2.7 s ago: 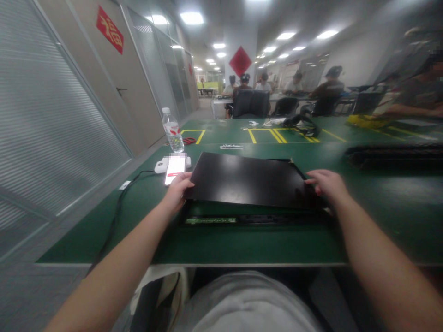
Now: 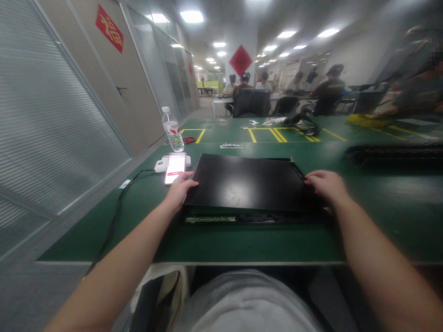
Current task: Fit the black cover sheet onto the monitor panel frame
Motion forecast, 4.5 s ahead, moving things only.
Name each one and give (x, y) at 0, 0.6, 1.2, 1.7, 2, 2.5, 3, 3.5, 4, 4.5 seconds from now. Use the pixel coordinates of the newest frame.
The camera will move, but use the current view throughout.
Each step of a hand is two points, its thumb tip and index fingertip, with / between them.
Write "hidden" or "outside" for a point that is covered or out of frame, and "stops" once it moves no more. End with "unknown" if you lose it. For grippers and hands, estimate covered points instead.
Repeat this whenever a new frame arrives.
left hand: (198, 184)/(196, 175) (197, 185)/(195, 177) (198, 185)/(195, 176) (198, 184)/(196, 176) (199, 184)/(196, 176) (199, 184)/(197, 175) (198, 180)/(196, 174) (202, 186)/(198, 184) (203, 189)/(199, 187) (202, 189)/(199, 190)

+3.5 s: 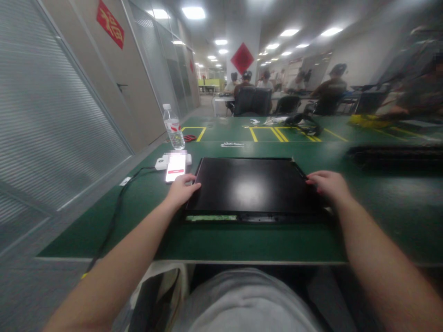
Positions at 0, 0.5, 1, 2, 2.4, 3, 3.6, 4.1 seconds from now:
left hand: (203, 185)/(199, 182) (203, 187)/(199, 186) (202, 187)/(200, 188) (201, 188)/(200, 188) (201, 188)/(199, 185) (202, 188)/(199, 185) (205, 190)/(202, 180) (212, 209)/(217, 193)

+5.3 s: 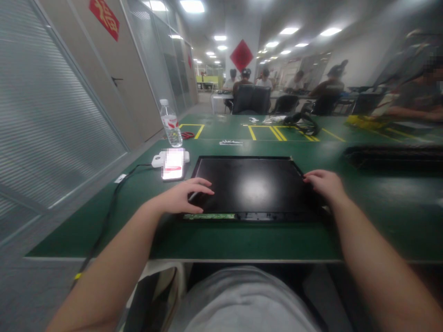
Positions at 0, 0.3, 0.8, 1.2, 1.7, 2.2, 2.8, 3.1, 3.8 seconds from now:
left hand: (201, 210)/(212, 196) (202, 209)/(214, 199) (202, 208)/(213, 202) (203, 207)/(214, 202) (206, 203)/(212, 194) (197, 186)/(197, 180) (190, 189)/(198, 179) (191, 187)/(199, 174) unknown

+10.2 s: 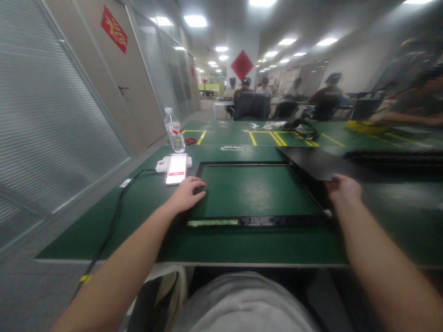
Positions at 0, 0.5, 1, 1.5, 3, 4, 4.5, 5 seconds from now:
black cover sheet: (323, 164) (300, 161) (273, 167) (255, 173) (248, 179) (250, 181) stops
left hand: (205, 193)/(206, 188) (204, 184)/(203, 174) (195, 173)/(199, 172) (192, 176)/(197, 170) (199, 181)/(197, 175) (201, 183)/(199, 177) (201, 185)/(199, 181) (202, 184)/(202, 180)
right hand: (331, 177)/(339, 173) (331, 171)/(337, 168) (332, 174)/(335, 167) (311, 178)/(306, 171) (312, 180)/(309, 178) (310, 177)/(310, 177) (310, 181)/(309, 181) (310, 182)/(308, 182)

